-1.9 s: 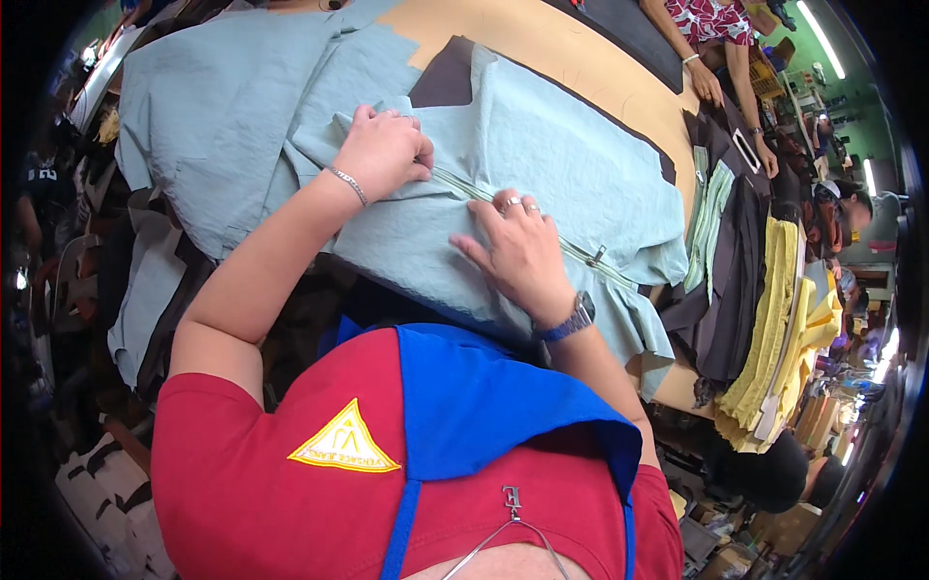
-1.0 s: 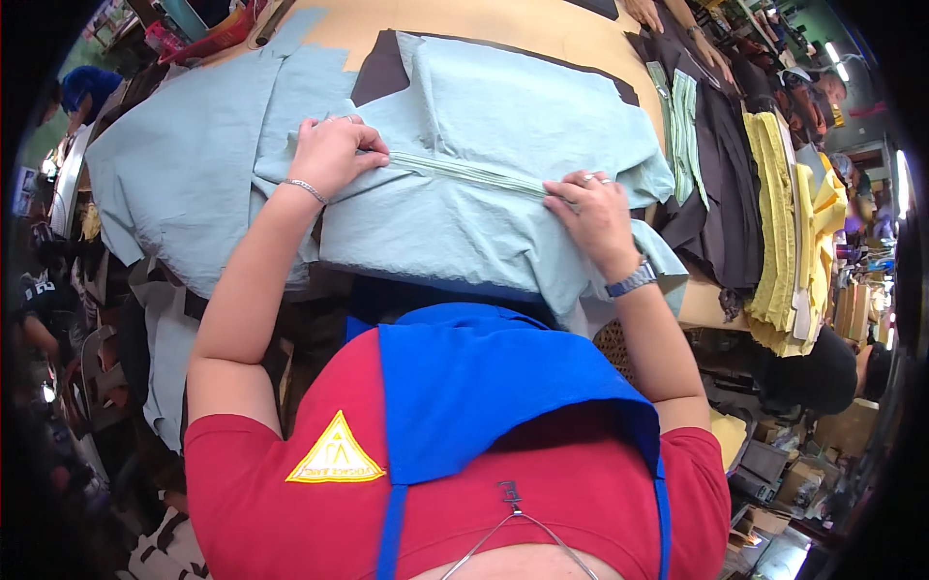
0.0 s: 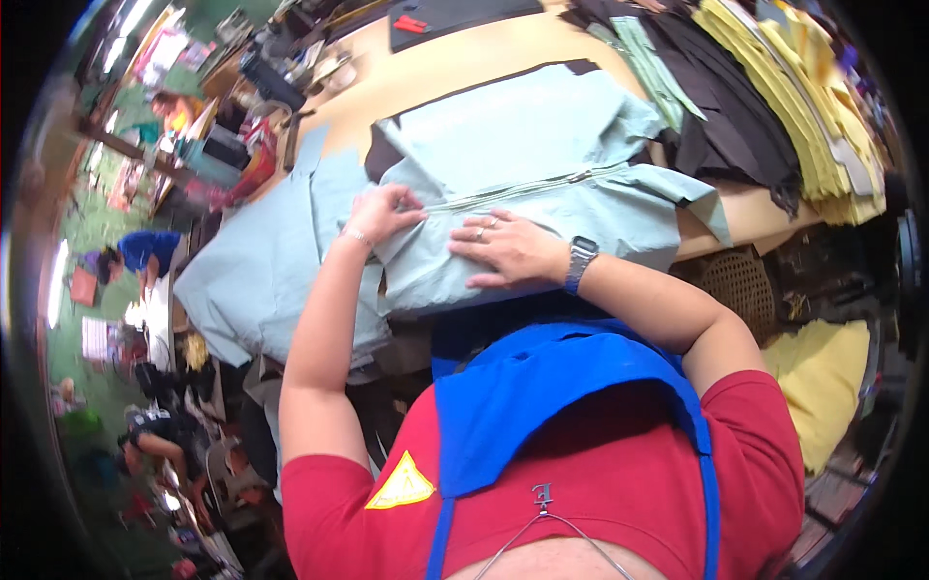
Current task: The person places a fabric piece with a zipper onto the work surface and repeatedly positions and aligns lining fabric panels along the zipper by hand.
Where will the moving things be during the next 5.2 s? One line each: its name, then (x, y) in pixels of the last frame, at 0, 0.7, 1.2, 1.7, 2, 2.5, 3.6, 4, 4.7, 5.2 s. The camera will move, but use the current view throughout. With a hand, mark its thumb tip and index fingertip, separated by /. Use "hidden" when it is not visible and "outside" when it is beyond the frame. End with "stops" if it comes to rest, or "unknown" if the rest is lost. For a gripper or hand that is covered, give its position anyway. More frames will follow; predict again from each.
light blue fabric assembly with zipper: (515, 186) (520, 216) (368, 341) (283, 406) stops
dark brown lining panel with green zipper: (697, 94) (697, 94) (697, 94) (697, 94) (697, 94) (705, 86) (535, 123) (478, 79) (504, 154) (501, 150)
left hand: (426, 222)/(416, 209) (491, 223)/(483, 218) (296, 345)/(294, 325) (247, 404)/(231, 410) (299, 258)/(276, 249) (481, 253)/(463, 218) (401, 143)/(413, 124) (374, 151)/(394, 138) (507, 248)/(473, 198) (509, 251)/(473, 206)
right hand: (473, 282)/(454, 243) (596, 188)/(585, 178) (497, 126)/(462, 96) (559, 188)/(552, 171) (574, 206)/(570, 184) (676, 97)/(684, 86) (566, 32)/(558, 28) (592, 88)/(575, 83) (601, 415)/(532, 414) (491, 174)/(488, 163)

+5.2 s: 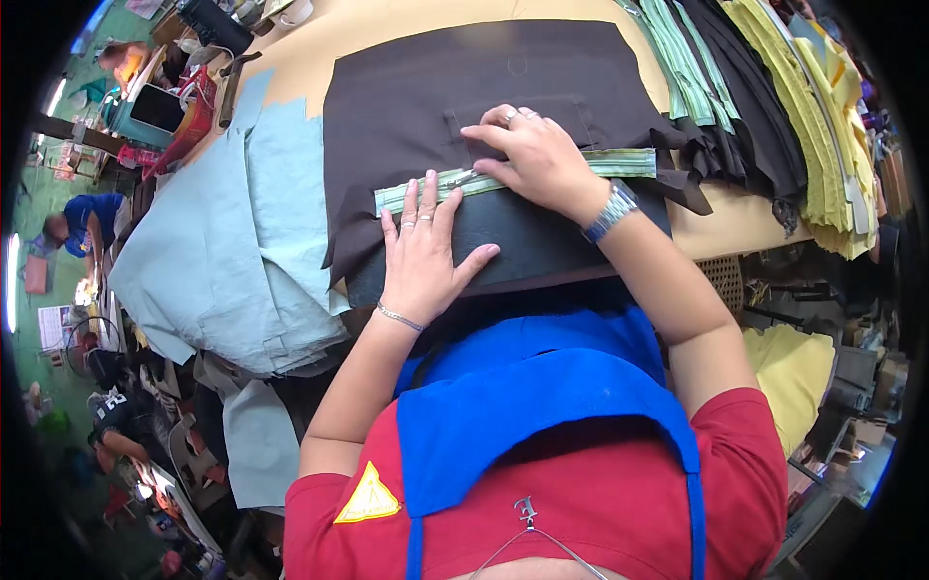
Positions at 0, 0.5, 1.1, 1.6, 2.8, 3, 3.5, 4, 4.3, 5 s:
dark brown lining panel with green zipper: (486, 116) (483, 112) (477, 99) (496, 99) stops
light blue fabric panel: (196, 268) (196, 268) (196, 268) (220, 262) (339, 293) (345, 239) (445, 278) (509, 301) (505, 270) (537, 235)
left hand: (493, 249)/(452, 189) (490, 249)/(452, 189) (381, 215)/(339, 168) (154, 274)/(135, 287) (327, 259)/(320, 235) (468, 277)/(456, 263) (335, 250)/(348, 233) (375, 289)/(352, 274) (394, 248)/(380, 225) (497, 187)/(489, 182)
right hand: (481, 155)/(477, 139) (516, 121)/(509, 99) (556, 174)/(554, 113) (560, 197)/(551, 160) (505, 266)/(500, 173) (466, 329)/(430, 240) (586, 252)/(577, 249) (663, 192)/(648, 179) (567, 207)/(570, 199) (572, 173)/(581, 169)

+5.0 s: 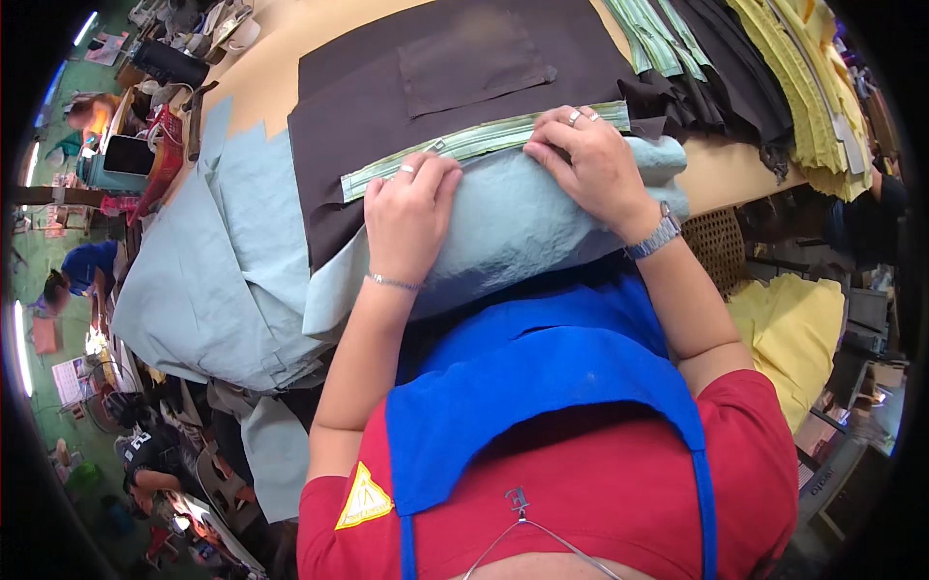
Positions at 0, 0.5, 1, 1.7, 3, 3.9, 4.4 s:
dark brown lining panel with green zipper: (457, 90) (458, 105) (457, 108) (455, 107) (459, 111) (469, 105) (474, 96)
light blue fabric panel: (501, 217) (501, 217) (501, 215) (497, 211) (537, 207) (550, 200) (536, 209)
left hand: (456, 174)/(448, 171) (450, 184)/(438, 185) (458, 180)/(441, 184) (453, 178)/(437, 184) (551, 227)/(517, 163) (564, 227)/(526, 155) (586, 236)/(549, 156)
right hand: (531, 146)/(542, 140) (532, 164)/(549, 163) (535, 156)/(549, 155) (532, 157)/(549, 156) (566, 153)/(572, 148) (568, 148)/(575, 143) (608, 163)/(602, 153)

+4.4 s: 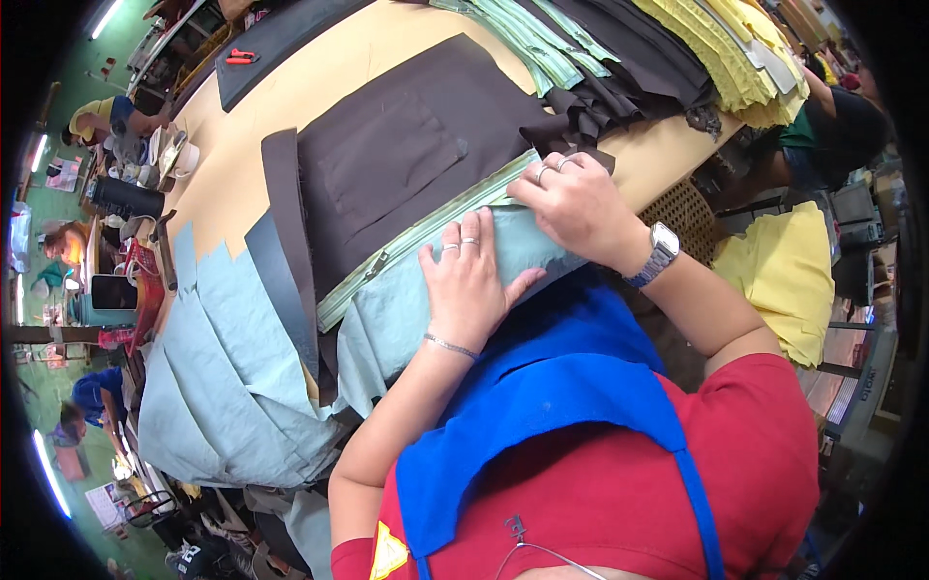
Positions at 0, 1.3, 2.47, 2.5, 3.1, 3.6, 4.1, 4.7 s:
right hand: (535, 200)/(527, 193) (560, 160)/(551, 154) (518, 184)/(527, 176) (519, 183)/(528, 175) (519, 181)/(528, 170) (518, 180)/(531, 172) (517, 196)/(525, 187) (519, 176)/(529, 166)

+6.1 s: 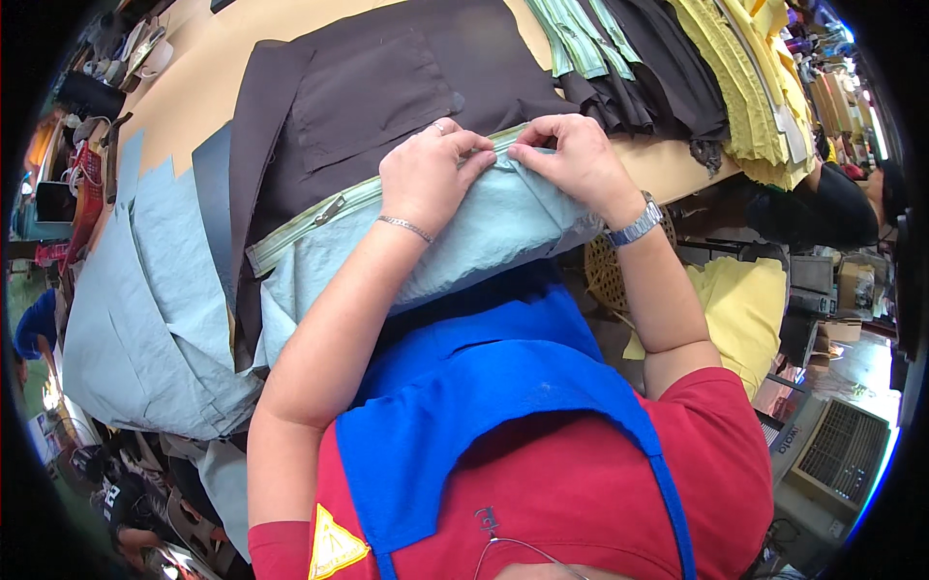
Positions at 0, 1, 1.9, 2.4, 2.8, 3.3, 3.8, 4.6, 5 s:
dark brown lining panel with green zipper: (380, 109) (380, 111) (382, 110) (384, 103) (371, 111) (360, 115) (357, 119) (348, 130) (348, 130)
light blue fabric panel: (450, 235) (452, 239) (453, 236) (425, 239) (400, 254) (389, 264) (381, 273) (356, 269) (362, 274)
left hand: (491, 156)/(481, 152) (499, 151)/(487, 147) (494, 153)/(485, 152) outside outside (309, 252)/(299, 240) (304, 278)/(287, 271) (202, 241)/(203, 224) (311, 245)/(304, 235)
right hand: (516, 150)/(523, 145) (522, 150)/(526, 145) (542, 143)/(544, 140) (544, 153)/(539, 149) (450, 186)/(456, 171) (381, 248)/(360, 214) (380, 248)/(363, 215) (381, 246)/(360, 214) (379, 246)/(349, 217)

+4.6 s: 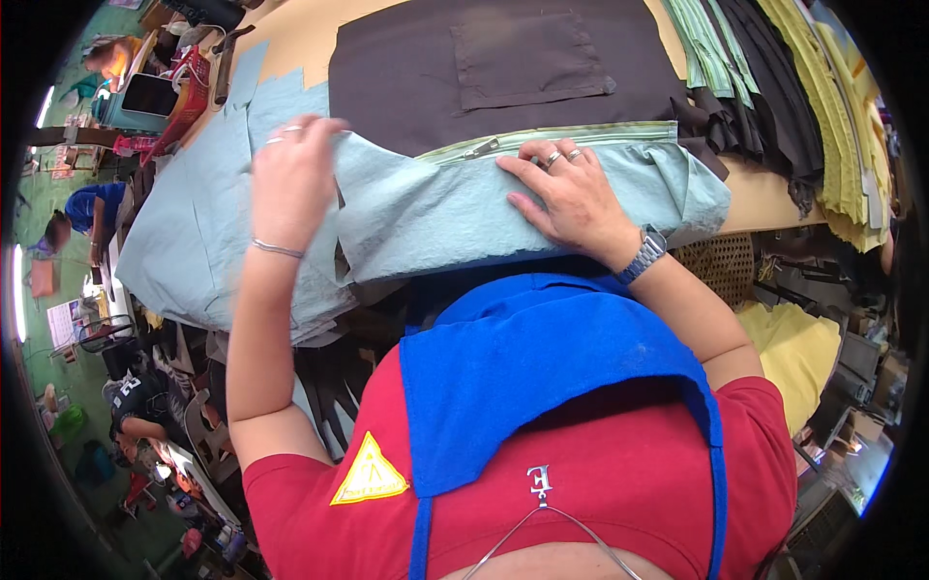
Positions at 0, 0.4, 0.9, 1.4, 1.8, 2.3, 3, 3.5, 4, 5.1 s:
left hand: (328, 150)/(333, 135) (445, 178)/(438, 168) (439, 170)/(424, 167) (436, 170)/(425, 165) (431, 168)/(426, 164) (434, 168)/(424, 170) (434, 172)/(421, 170) (439, 174)/(425, 168) (425, 171)/(413, 168) (419, 173)/(406, 173)
right hand: (515, 195)/(503, 161) (512, 196)/(492, 161) (511, 194)/(490, 158) (512, 197)/(497, 162) (512, 195)/(486, 159) (512, 193)/(487, 158) (512, 195)/(490, 160) (501, 191)/(482, 165) (500, 188)/(482, 166) (493, 188)/(454, 162)

